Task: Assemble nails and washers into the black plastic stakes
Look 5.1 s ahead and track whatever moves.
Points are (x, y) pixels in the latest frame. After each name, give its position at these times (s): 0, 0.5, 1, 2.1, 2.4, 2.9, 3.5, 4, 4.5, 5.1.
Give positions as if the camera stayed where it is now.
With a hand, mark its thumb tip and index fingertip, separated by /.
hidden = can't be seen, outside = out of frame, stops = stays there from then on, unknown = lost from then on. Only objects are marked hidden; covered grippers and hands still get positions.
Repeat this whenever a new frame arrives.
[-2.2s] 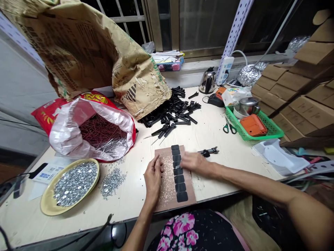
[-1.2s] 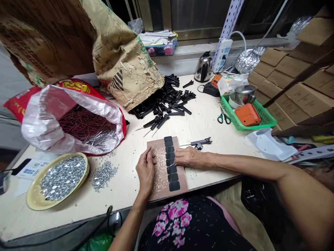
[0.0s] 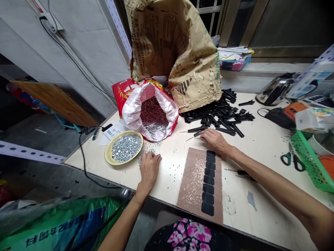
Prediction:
black plastic stake with nail: (204, 134) (206, 160) (218, 164) (238, 167) (234, 182) (231, 188) (235, 181) (248, 186) (262, 193) (262, 193)
black plastic stake with nail: (209, 131) (209, 131) (209, 131) (209, 131) (209, 131) (209, 131) (209, 131) (204, 131) (205, 134) (204, 157)
left hand: (160, 157)/(161, 157) (175, 154)/(176, 154) (190, 155)/(190, 154) (202, 160)/(198, 153) (199, 161)/(196, 153) (199, 161)/(195, 153) (200, 161)/(196, 153) (193, 163)/(192, 158) (158, 157)/(158, 156) (172, 152)/(173, 153)
right hand: (203, 138)/(201, 138) (195, 157)/(189, 153) (201, 159)/(198, 157) (221, 160)/(220, 161) (223, 179)/(222, 181) (224, 182)/(224, 186) (226, 181)/(225, 181) (205, 142)/(204, 142) (196, 134)/(194, 134) (191, 154)/(186, 152)

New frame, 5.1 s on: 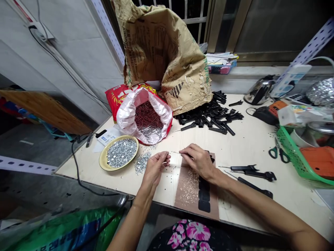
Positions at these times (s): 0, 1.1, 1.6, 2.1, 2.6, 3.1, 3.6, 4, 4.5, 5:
black plastic stake with nail: (197, 156) (204, 164) (231, 161) (229, 189) (231, 171) (253, 172) hidden hidden hidden hidden
black plastic stake with nail: (188, 127) (188, 127) (188, 127) (188, 127) (188, 127) (188, 127) (187, 127) (196, 133) (187, 159) (191, 160)
left hand: (167, 153)/(168, 154) (184, 157)/(184, 158) (195, 161)/(193, 154) (195, 160)/(192, 154) (195, 160)/(192, 154) (193, 161)/(192, 155) (163, 168)/(165, 162) (152, 165)/(154, 165) (156, 158)/(157, 159) (166, 157)/(165, 156)
right hand: (185, 154)/(181, 153) (190, 161)/(188, 160) (216, 160)/(215, 161) (216, 178)/(216, 182) (216, 170)/(216, 175) (233, 171)/(234, 170) (180, 132)/(179, 132) (186, 134)/(184, 133) (175, 159)/(170, 157) (177, 160)/(174, 158)

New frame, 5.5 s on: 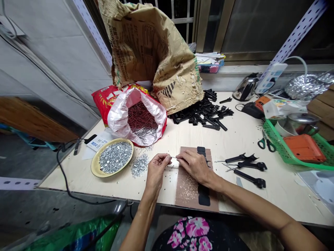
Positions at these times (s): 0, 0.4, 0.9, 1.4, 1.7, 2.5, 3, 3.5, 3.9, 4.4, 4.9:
black plastic stake with nail: (192, 160) (196, 162) (206, 165) (227, 158) (227, 157) (228, 174) hidden hidden hidden hidden hidden
bunch of black plastic stakes: hidden hidden hidden hidden hidden hidden hidden (194, 117) (193, 129) stops
left hand: (170, 157)/(169, 156) (176, 158)/(175, 156) (187, 159)/(186, 158) (192, 159)/(186, 150) (193, 158)/(186, 150) (193, 158)/(186, 150) (191, 158)/(182, 151) (185, 155)/(180, 151) (185, 140)/(184, 133) (182, 133)/(179, 128) (193, 132)/(196, 126)
right hand: (180, 160)/(177, 158) (184, 160)/(184, 160) (195, 162)/(192, 161) (214, 160)/(213, 161) (215, 165)/(213, 168) (213, 175)/(214, 178) (219, 137)/(218, 139) (187, 119)/(192, 116) (195, 134)/(192, 127) (200, 136)/(198, 126) (205, 132)/(204, 128)

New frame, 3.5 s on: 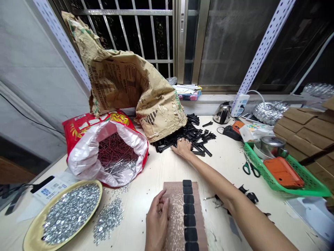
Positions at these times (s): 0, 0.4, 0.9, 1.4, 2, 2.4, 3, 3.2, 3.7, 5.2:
bunch of black plastic stakes: (180, 144) (179, 159) (180, 160) (180, 160) (161, 170) (163, 183) (138, 187) (144, 188) (117, 213) (141, 204)
left hand: (168, 199)/(164, 191) (169, 177)/(168, 167) (167, 166)/(164, 159) (178, 165)/(181, 157) (171, 174)/(170, 174) (160, 186)/(161, 171) (148, 180)/(148, 176) (152, 182)/(153, 180) (128, 207)/(130, 200) (152, 206)/(150, 197)
right hand: (172, 147)/(178, 144) (181, 165)/(177, 157) (187, 167)/(184, 155) (192, 162)/(190, 158) (179, 158)/(179, 155) (167, 173)/(164, 168) (164, 168)/(166, 169) (156, 187)/(156, 187) (130, 173)/(130, 176) (160, 178)/(158, 184)

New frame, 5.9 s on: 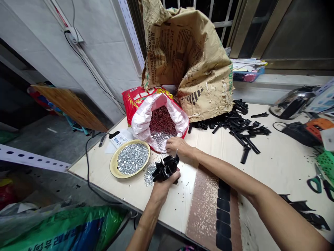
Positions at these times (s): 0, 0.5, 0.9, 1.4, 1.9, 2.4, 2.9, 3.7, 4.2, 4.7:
bunch of black plastic stakes: (166, 169) (172, 167) (168, 168) (170, 171) (169, 170) (167, 172) (157, 172) (174, 168) (169, 169) (156, 166)
left hand: (179, 173)/(177, 169) (183, 172)/(180, 167) (178, 173)/(174, 166) (180, 176)/(177, 171) (178, 175)/(175, 169) (174, 178)/(171, 171) (169, 172)/(164, 166) (180, 171)/(178, 164) (174, 173)/(172, 169) (167, 169)/(164, 167)
right hand: (167, 149)/(168, 150) (178, 145)/(178, 136) (174, 143)/(173, 143) (172, 146)/(173, 148) (180, 149)/(179, 147) (180, 157)/(178, 157) (173, 163)/(175, 164) (175, 157)/(173, 149) (171, 142)/(173, 143) (180, 140)/(180, 142)

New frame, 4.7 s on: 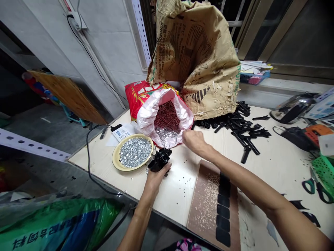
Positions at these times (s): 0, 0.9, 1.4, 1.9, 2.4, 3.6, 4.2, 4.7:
bunch of black plastic stakes: (160, 160) (170, 158) (171, 159) (167, 161) (174, 156) (194, 144) (200, 139) (197, 136)
left hand: (171, 164)/(167, 161) (179, 164)/(176, 160) (181, 163)/(178, 158) (178, 162)/(177, 163) (183, 160)/(180, 159) (195, 145)/(193, 149) (210, 144)/(202, 137) (211, 146)/(202, 138)
right hand: (185, 137)/(184, 138) (185, 149)/(187, 153) (176, 148)/(171, 140) (172, 136)/(173, 137) (178, 139)/(179, 135) (199, 147)/(196, 144) (198, 146)/(198, 134) (203, 164)/(203, 131)

